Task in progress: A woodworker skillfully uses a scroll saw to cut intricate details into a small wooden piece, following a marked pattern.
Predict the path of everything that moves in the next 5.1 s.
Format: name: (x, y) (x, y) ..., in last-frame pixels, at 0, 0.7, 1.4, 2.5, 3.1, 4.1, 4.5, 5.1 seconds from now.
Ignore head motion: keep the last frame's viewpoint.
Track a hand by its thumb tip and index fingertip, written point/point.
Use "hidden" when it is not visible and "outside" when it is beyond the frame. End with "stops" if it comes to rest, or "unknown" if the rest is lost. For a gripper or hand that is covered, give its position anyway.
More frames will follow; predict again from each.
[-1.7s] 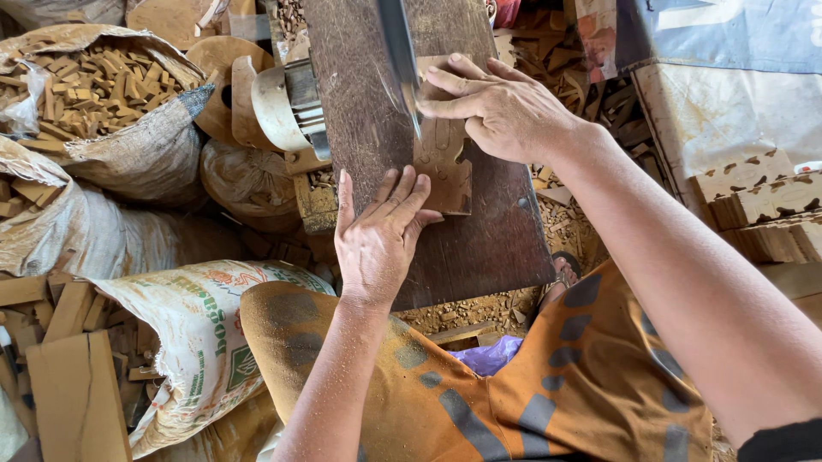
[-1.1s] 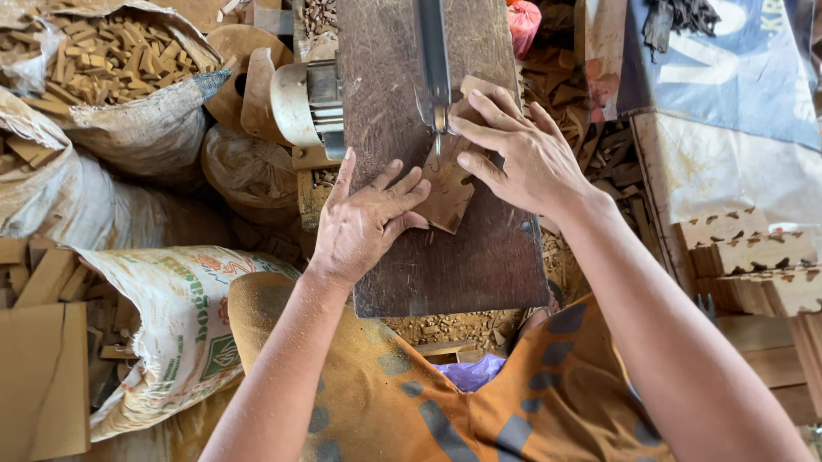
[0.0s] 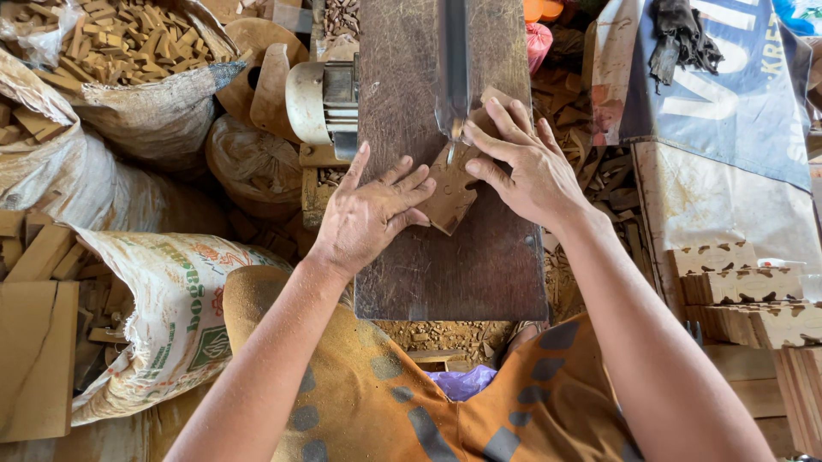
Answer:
patterned wooden workpiece: (470, 163) (460, 147) (445, 144) (435, 156) (425, 164) (426, 172) (424, 167) (436, 151)
left hand: (430, 221)/(437, 182) (465, 218)/(446, 188) (419, 167)/(428, 158) (394, 167)/(385, 158) (400, 195)/(382, 187) (427, 224)/(405, 214) (412, 214)/(396, 202) (407, 152)/(403, 153)
right hand: (463, 163)/(463, 123) (468, 146)/(468, 108) (437, 209)/(467, 172) (472, 187)/(465, 147) (473, 174)/(456, 141) (472, 157)/(434, 133) (482, 163)/(445, 142) (475, 198)/(476, 163)

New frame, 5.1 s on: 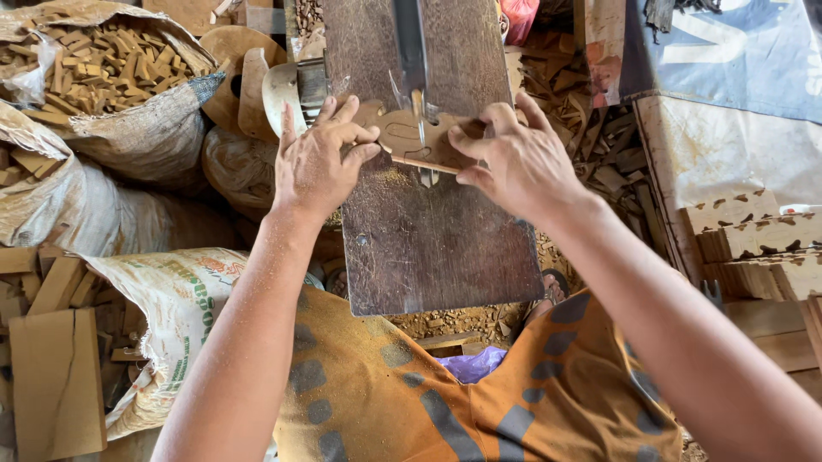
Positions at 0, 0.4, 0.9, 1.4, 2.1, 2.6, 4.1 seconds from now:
patterned wooden workpiece: (414, 136) (421, 130) (423, 127) (422, 120) (520, 223) (465, 235) (368, 193)
thin wooden offcut strip: hidden hidden hidden (425, 151) (307, 190) (239, 393) hidden
left hand: (383, 141)/(381, 142) (414, 132)/(390, 116) (410, 134)/(390, 114) (410, 128)/(386, 106) (299, 204)/(298, 185) (219, 398)/(218, 373) (356, 216)/(322, 177)
right hand: (460, 179)/(457, 142) (453, 182)/(459, 139) (453, 178)/(458, 138) (454, 169)/(458, 126) (561, 290)/(586, 247) (525, 285)/(535, 247) (439, 216)/(441, 171)

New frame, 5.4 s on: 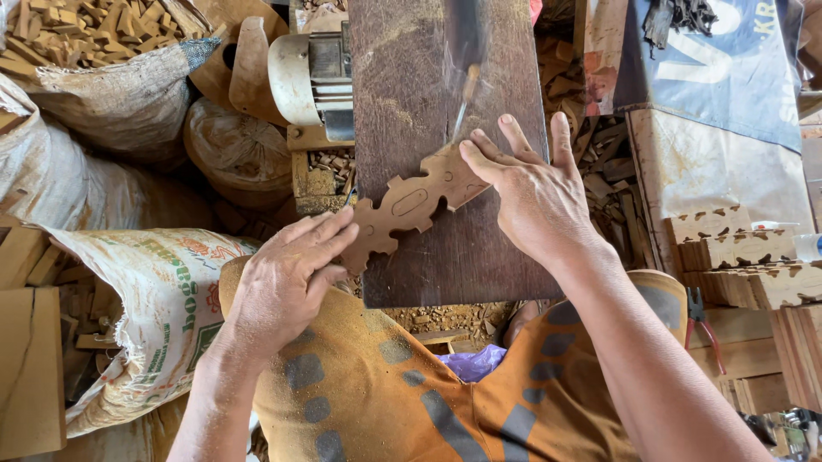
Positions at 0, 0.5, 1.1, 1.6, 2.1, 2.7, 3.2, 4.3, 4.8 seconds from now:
patterned wooden workpiece: (410, 203) (437, 214) (474, 210) (481, 204) (485, 199) (493, 201) (507, 184) (506, 130) (501, 116)
left hand: (348, 269)/(357, 225) (407, 293)/(399, 229) (494, 305)/(462, 241) (502, 292)/(476, 235) (516, 285)/(482, 231) (529, 271)/(490, 221) (520, 257)/(502, 229) (442, 144)/(441, 139) (439, 138)/(432, 145)
right hand: (510, 187)/(468, 145) (514, 180)/(464, 132) (506, 164)/(457, 119) (519, 165)/(456, 122) (518, 155)/(455, 120) (452, 165)/(449, 106) (455, 195)/(443, 105) (487, 159)/(481, 110) (479, 144)/(468, 95)

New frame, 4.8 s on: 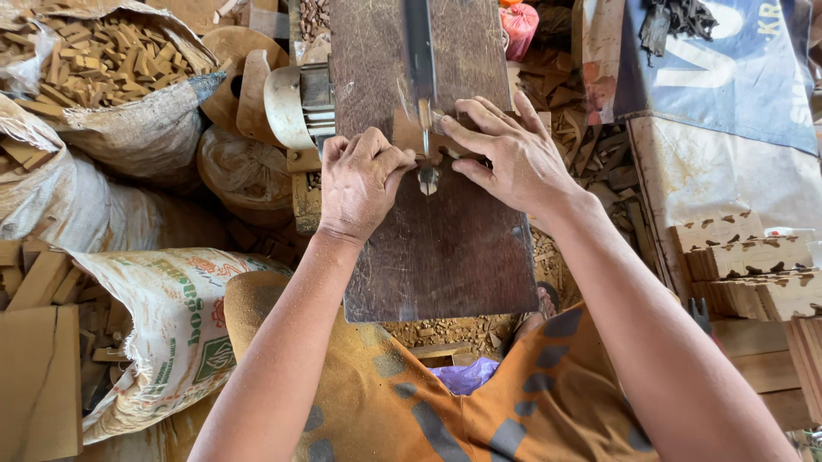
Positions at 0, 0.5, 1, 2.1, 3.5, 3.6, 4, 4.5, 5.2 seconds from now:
patterned wooden workpiece: (473, 136) (517, 173) (510, 251) (478, 193) (477, 158) (476, 155) (470, 138) (460, 128) (455, 120)
small wooden offcut sliver: (419, 158) (351, 175) hidden hidden hidden hidden hidden hidden hidden
left hand: (414, 159)/(409, 165) (359, 177)/(349, 173) (201, 436)/(186, 412) (424, 229)/(401, 168) (438, 219)/(408, 184) (445, 220)/(409, 184) (460, 229)/(419, 190) (438, 196)/(430, 190) (439, 190)/(430, 182)
right hand: (454, 163)/(440, 117) (499, 203)/(508, 161) (511, 260)/(487, 238) (470, 216)/(447, 177) (417, 216)/(452, 153) (420, 212)/(452, 151) (432, 207)/(441, 142) (437, 204)/(434, 139) (439, 197)/(434, 135)

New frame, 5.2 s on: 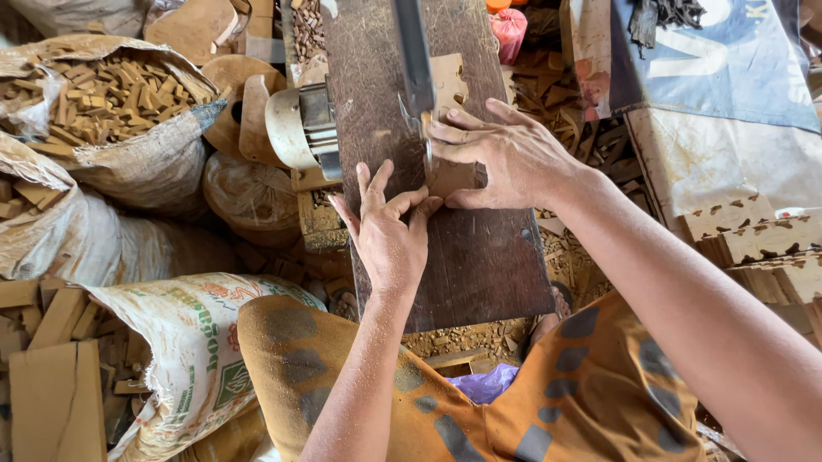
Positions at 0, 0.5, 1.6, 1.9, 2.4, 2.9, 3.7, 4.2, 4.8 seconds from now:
patterned wooden workpiece: (450, 128) (451, 125) (425, 127) (419, 122) (402, 128) (391, 142) (397, 136) (554, 192) (386, 235)
left hand: (439, 198)/(429, 191) (436, 193)/(427, 185) (432, 146)/(406, 92) (428, 145)/(398, 94) (423, 152)/(397, 89) (423, 163)/(414, 119) (418, 146)/(396, 105) (250, 250)/(242, 231) (371, 254)/(339, 208)
right hand: (439, 204)/(430, 144) (439, 199)/(429, 138) (434, 206)/(455, 158) (423, 188)/(453, 148) (435, 189)/(441, 132) (428, 190)/(422, 133) (432, 177)/(421, 125) (606, 269)/(621, 202) (454, 257)/(456, 210)

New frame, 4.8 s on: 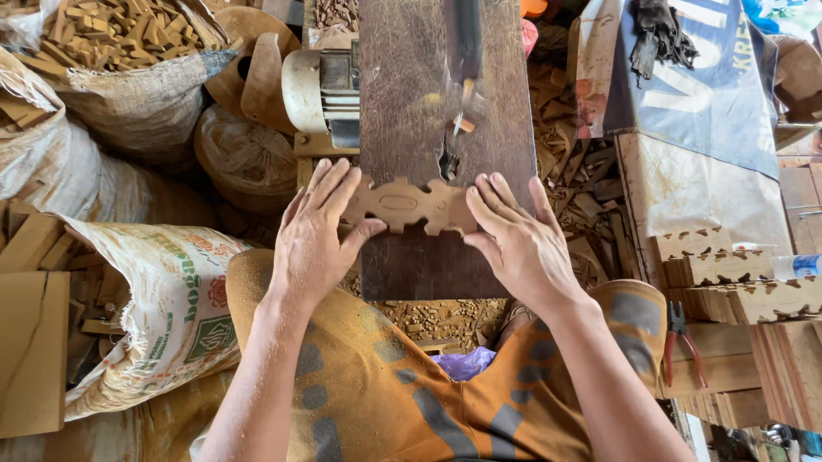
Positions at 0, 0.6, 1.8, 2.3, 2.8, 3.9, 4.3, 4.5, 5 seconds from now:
patterned wooden workpiece: (401, 204) (395, 173) (419, 198) (443, 209) (471, 208) (500, 186) (503, 161) (504, 148) (506, 138)
left hand: (386, 220)/(357, 172) (379, 185)/(354, 144) (370, 268)/(356, 211) (425, 281)/(401, 219) (484, 291)/(460, 228) (439, 136)/(436, 142) (435, 140)/(437, 147) (436, 144)/(433, 152) (429, 142)/(428, 149)
right hand: (464, 235)/(471, 191) (458, 204)/(462, 158) (516, 174)/(458, 135) (488, 169)/(451, 128) (421, 208)/(446, 125) (453, 204)/(447, 109) (477, 183)/(486, 137) (481, 173)/(479, 129) (484, 166)/(481, 120)

